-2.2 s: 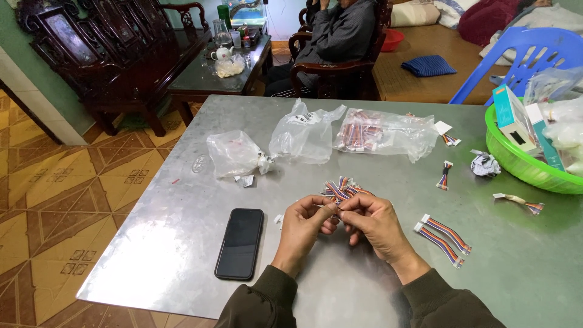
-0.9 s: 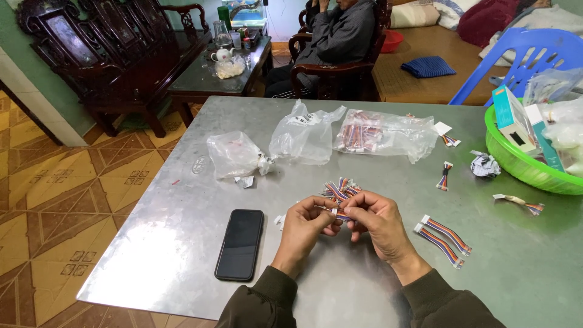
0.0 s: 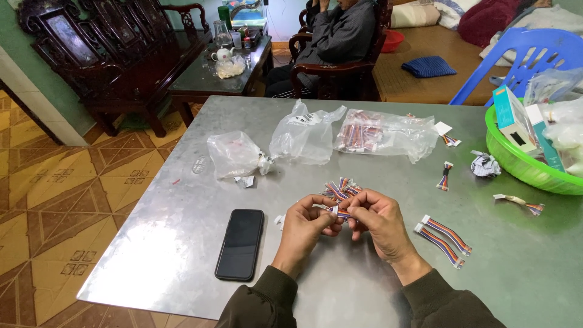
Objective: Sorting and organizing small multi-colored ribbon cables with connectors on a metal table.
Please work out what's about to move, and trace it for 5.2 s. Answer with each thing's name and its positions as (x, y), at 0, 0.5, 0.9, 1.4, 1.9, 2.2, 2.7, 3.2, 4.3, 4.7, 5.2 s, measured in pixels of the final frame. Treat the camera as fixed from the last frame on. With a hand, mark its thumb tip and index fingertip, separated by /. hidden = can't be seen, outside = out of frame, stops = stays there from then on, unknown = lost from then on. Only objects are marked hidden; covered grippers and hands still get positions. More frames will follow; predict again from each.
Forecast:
left hand: (335, 217)/(335, 204) (335, 217)/(335, 205) (335, 216)/(335, 205) (335, 217)/(335, 205) (334, 217)/(335, 205) (334, 217)/(334, 205) (334, 217)/(335, 204) (334, 217)/(335, 204) (332, 216)/(334, 204) (331, 214)/(333, 203) (331, 205)/(331, 211)
right hand: (348, 209)/(351, 213) (348, 209)/(350, 212) (347, 210)/(350, 212) (346, 211)/(349, 213) (345, 210)/(348, 214) (345, 210)/(348, 213) (345, 209)/(347, 214) (346, 210)/(346, 214) (343, 216)/(340, 217) (344, 217)/(341, 219) (340, 210)/(344, 221)

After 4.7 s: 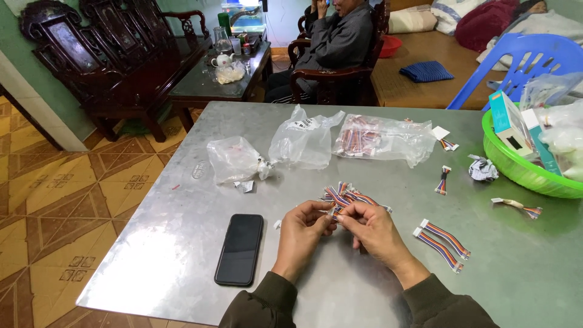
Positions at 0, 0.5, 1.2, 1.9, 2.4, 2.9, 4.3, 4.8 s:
multicolored ribbon cable with white plug: (336, 216) (335, 216) (335, 216) (435, 225) (445, 235) stops
multicolored ribbon cable: hidden hidden hidden hidden hidden (343, 196) (349, 203) (348, 211)
left hand: (330, 219)/(332, 207) (329, 210)/(330, 216) (330, 209)/(331, 222) (305, 200)/(306, 193) (313, 206)/(315, 200) (320, 207)/(324, 205) (345, 222)/(348, 227) (349, 227)/(345, 233)
right hand: (343, 222)/(340, 223) (338, 215)/(343, 226) (340, 216)/(342, 227) (425, 218)/(434, 227) (350, 204)/(348, 206) (356, 201)/(351, 197) (340, 213)/(352, 220) (346, 206)/(352, 215)

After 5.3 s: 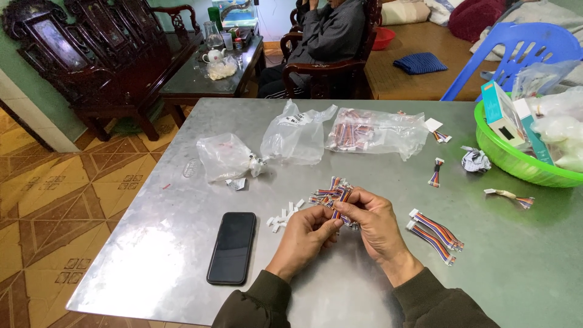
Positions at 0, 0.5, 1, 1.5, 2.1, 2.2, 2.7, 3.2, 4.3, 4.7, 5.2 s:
multicolored ribbon cable: (340, 206) (340, 212) (339, 212) (344, 212) (324, 196) stops
left hand: (341, 221)/(338, 227) (345, 228)/(337, 233) (343, 223)/(337, 230) (348, 229)/(343, 237) (327, 213)/(329, 211) stops
right hand: (337, 203)/(344, 211) (339, 201)/(348, 208) (339, 200)/(352, 212) (341, 198)/(351, 208) (338, 196)/(335, 195) (329, 206)/(329, 200) (329, 209)/(328, 207) stops

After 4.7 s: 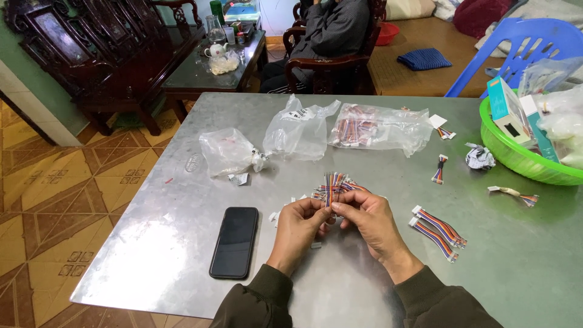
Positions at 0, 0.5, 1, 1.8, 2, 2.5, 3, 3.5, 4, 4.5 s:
multicolored ribbon cable: (328, 193) (328, 194) (327, 193) (329, 195) (328, 195) (329, 195) (330, 196) (330, 196) (330, 195) (354, 198)
left hand: (331, 209)/(332, 210) (331, 209)/(332, 210) (330, 209)/(331, 209) (334, 212)/(332, 210) (333, 212)/(332, 210) (333, 211)/(332, 209) (334, 210)/(332, 208) (332, 209)/(331, 208) (333, 210)/(331, 209) (328, 222)/(322, 221)
right hand: (332, 205)/(332, 203) (332, 206)/(332, 205) (331, 205)/(332, 205) (329, 206)/(332, 206) (330, 205)/(332, 206) (329, 206)/(331, 204) (330, 206)/(333, 206) (330, 206)/(334, 205) (331, 205)/(334, 203) (345, 191)/(345, 190)

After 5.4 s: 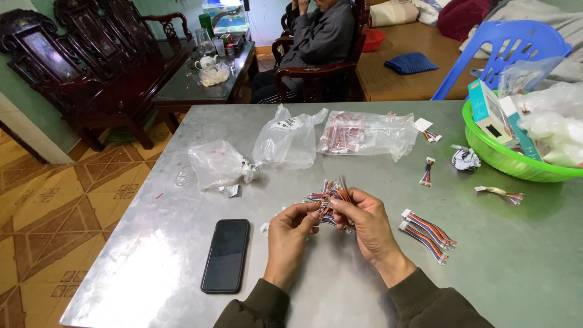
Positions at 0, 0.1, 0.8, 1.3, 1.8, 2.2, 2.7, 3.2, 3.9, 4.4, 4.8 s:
multicolored ribbon cable: (342, 196) (341, 197) (334, 202) (335, 204) (335, 205) (335, 204) (336, 205) (335, 206) (332, 207) (329, 210) (325, 209)
left hand: (318, 213)/(320, 208) (318, 213)/(316, 203) (310, 208)/(314, 200) (310, 210)/(314, 196) (311, 211)/(313, 195) (313, 211)/(315, 195) (313, 211)/(315, 196) (314, 212)/(316, 196) (316, 214)/(312, 202) stops
right hand: (331, 200)/(334, 206) (332, 203)/(334, 208) (329, 208)/(324, 207) (328, 210)/(324, 212) (325, 211)/(326, 209) (324, 211)/(325, 211) (325, 211)/(325, 211) (322, 211)/(324, 211) (322, 212)/(319, 214) (318, 220)/(318, 221) (321, 215)/(320, 220)

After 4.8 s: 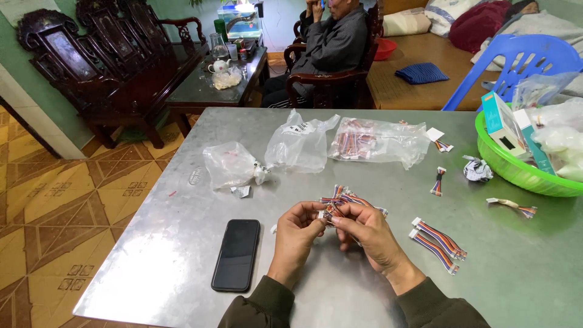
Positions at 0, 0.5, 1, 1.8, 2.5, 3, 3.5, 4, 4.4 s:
right hand: (332, 218)/(331, 224) (334, 215)/(334, 222) (333, 215)/(335, 224) (339, 215)/(341, 221) (347, 218)/(341, 218) (347, 221)/(341, 221) (346, 221)/(343, 223) (343, 217)/(340, 222) (339, 215)/(342, 225)

